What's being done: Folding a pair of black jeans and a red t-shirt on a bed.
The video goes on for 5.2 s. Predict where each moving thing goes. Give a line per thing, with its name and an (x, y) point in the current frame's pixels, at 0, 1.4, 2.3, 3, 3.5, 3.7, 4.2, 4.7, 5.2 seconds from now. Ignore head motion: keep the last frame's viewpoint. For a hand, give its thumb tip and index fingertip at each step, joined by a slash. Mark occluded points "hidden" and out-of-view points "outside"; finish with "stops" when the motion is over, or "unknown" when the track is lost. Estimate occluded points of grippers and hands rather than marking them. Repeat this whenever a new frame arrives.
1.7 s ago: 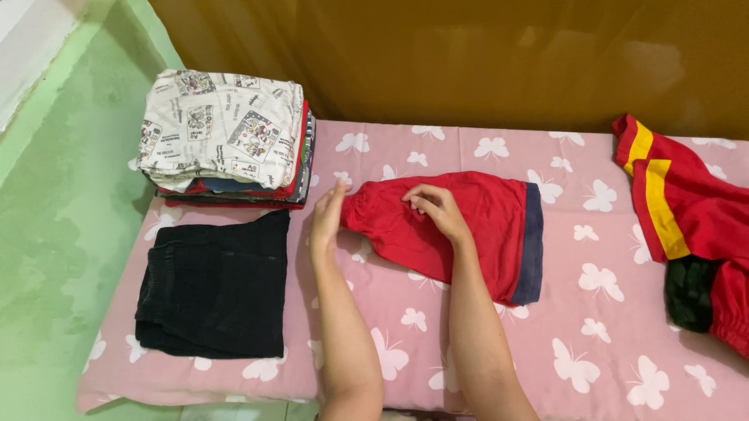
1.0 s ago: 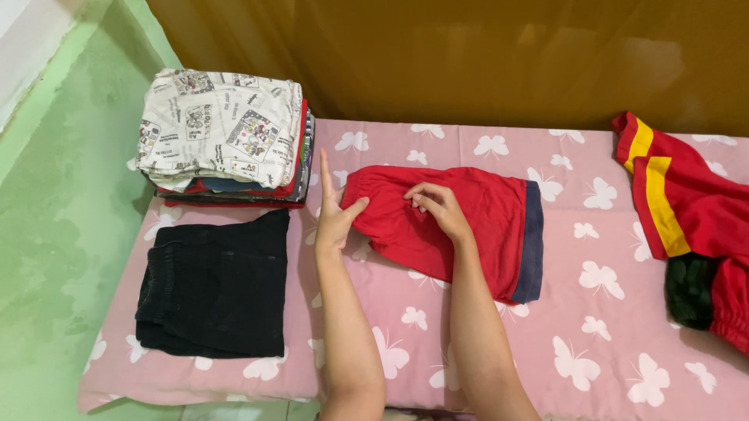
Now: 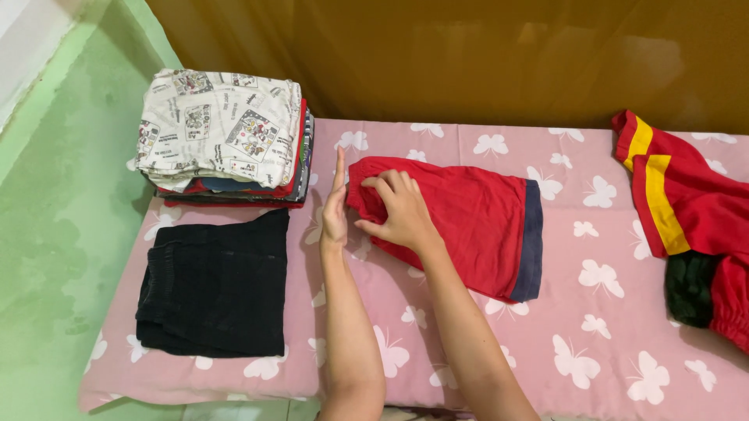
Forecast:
red shorts with navy hem and yellow logo: (451, 228) (452, 228) (452, 228) (450, 229) (445, 228) (445, 228) (441, 228) (428, 228) (423, 229)
left hand: (342, 186)/(340, 148) (363, 193)/(366, 184) (366, 187)/(368, 185) (362, 194)/(353, 172) (336, 183)/(343, 180) (344, 185)/(344, 179) (346, 194)/(338, 188) (332, 204)/(319, 198) (361, 182)/(356, 174)
right hand: (359, 224)/(366, 183) (413, 177)/(409, 171) (449, 177)/(437, 170) (422, 184)/(415, 167) (374, 215)/(362, 203) (368, 217)/(355, 209) (370, 204)/(361, 194) (349, 217)/(342, 193) (403, 184)/(399, 172)

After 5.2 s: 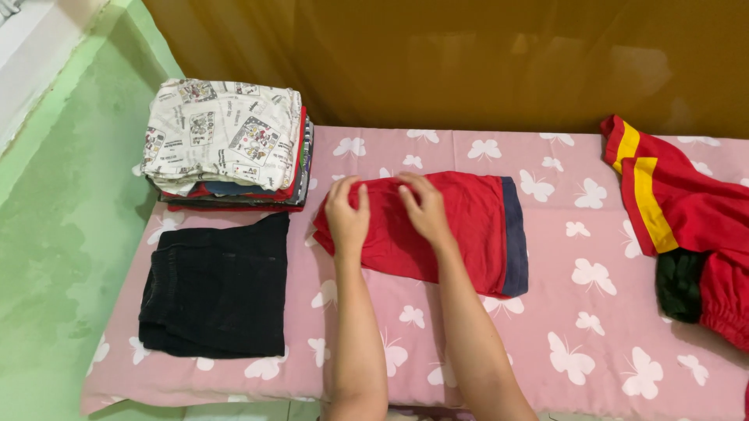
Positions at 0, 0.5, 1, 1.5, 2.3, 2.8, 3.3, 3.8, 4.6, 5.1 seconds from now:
red shorts with navy hem and yellow logo: (421, 232) (429, 229) (430, 229) (418, 227) (402, 225) (380, 218) (367, 220) (365, 222) stops
left hand: (361, 185)/(357, 178) (482, 221)/(478, 204) (504, 248)/(499, 214) (495, 217)/(484, 196) (415, 204)/(424, 175) (349, 200)/(348, 170) (327, 205)/(328, 174) (323, 203)/(322, 180) (341, 201)/(332, 198) (341, 210)/(318, 176)
right hand: (402, 188)/(398, 176) (540, 198)/(543, 191) (518, 219)/(528, 221) (495, 220)/(490, 196) (448, 190)/(430, 181) (405, 204)/(393, 193) (373, 233)/(365, 201) (361, 247)/(353, 205) (398, 215)/(403, 186) (400, 217)/(388, 181)

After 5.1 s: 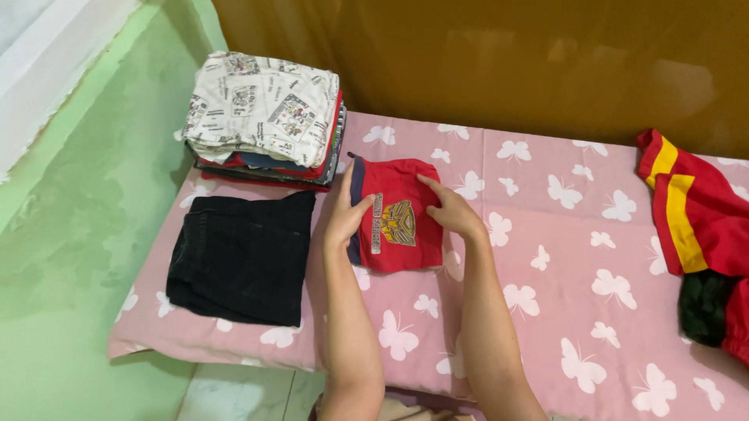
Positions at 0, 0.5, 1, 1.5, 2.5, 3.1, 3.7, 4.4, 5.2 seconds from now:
red shorts with navy hem and yellow logo: (396, 215) (346, 237) (236, 254) (238, 257) (243, 251) (261, 238) stops
left hand: (373, 196)/(353, 161) (310, 219)/(291, 182) (182, 232)/(170, 204) (192, 238)/(162, 214) (223, 227)/(212, 204) (260, 220)/(265, 209) (443, 213)/(451, 211) (610, 277)/(617, 281) (660, 317)/(669, 315)
right hand: (429, 209)/(421, 173) (383, 240)/(368, 189) (264, 264)/(256, 212) (261, 263)/(254, 215) (217, 289)/(229, 222) (322, 222)/(321, 218) (490, 220)/(484, 216) (674, 280)/(667, 271) (735, 328)/(745, 326)

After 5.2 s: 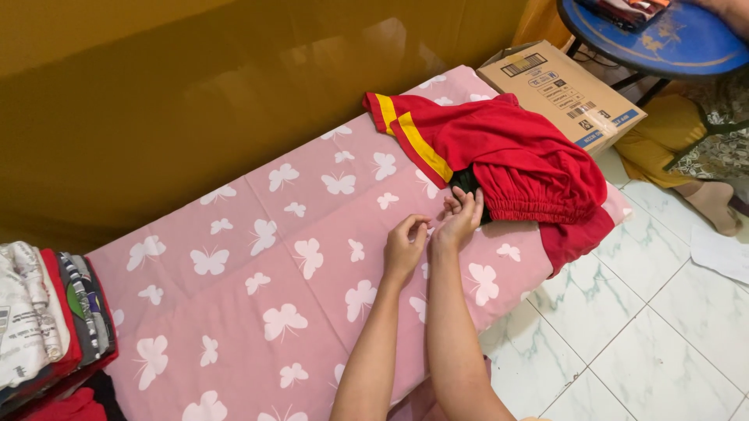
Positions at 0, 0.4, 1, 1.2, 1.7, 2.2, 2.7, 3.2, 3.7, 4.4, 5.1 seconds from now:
red shorts with yellow stripes: (506, 154) (506, 154) (506, 154) (506, 154) (513, 154) (516, 153) (485, 160) (440, 162) (389, 170) (343, 192) (335, 204)
left hand: (424, 225)/(429, 219) (428, 225)/(435, 218) (440, 217)/(444, 205) (452, 208)/(456, 198) (481, 200)/(485, 180) (473, 194)/(475, 179) (439, 192)/(430, 174) (380, 197)/(370, 180) (318, 207)/(311, 197) (258, 231)/(245, 219) (222, 251)/(220, 238)
right hand: (472, 194)/(479, 186) (487, 197)/(490, 194) (507, 205)/(516, 203) (503, 208)/(507, 203) (491, 211)/(496, 198) (527, 208)/(529, 194) (521, 210)/(515, 189) (452, 199)/(461, 187) (394, 208)/(407, 196) (330, 231)/(317, 215) (304, 255)/(258, 252)

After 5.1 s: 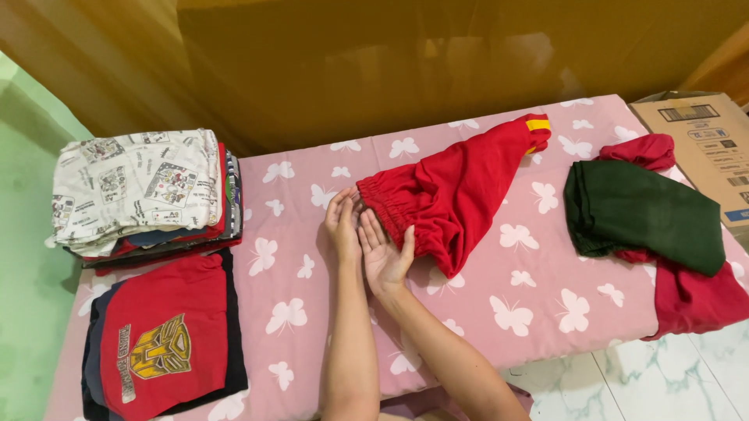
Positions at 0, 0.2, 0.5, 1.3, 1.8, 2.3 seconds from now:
left hand: (347, 199)/(348, 189) (340, 199)/(343, 190) (348, 202)/(356, 193) (376, 205)/(365, 199) (378, 201)/(376, 189) (361, 203)/(357, 183)
right hand: (418, 226)/(377, 211) (404, 226)/(363, 215) (401, 222)/(362, 205) (395, 220)/(393, 206) (390, 221)/(383, 201) (369, 230)/(365, 203)

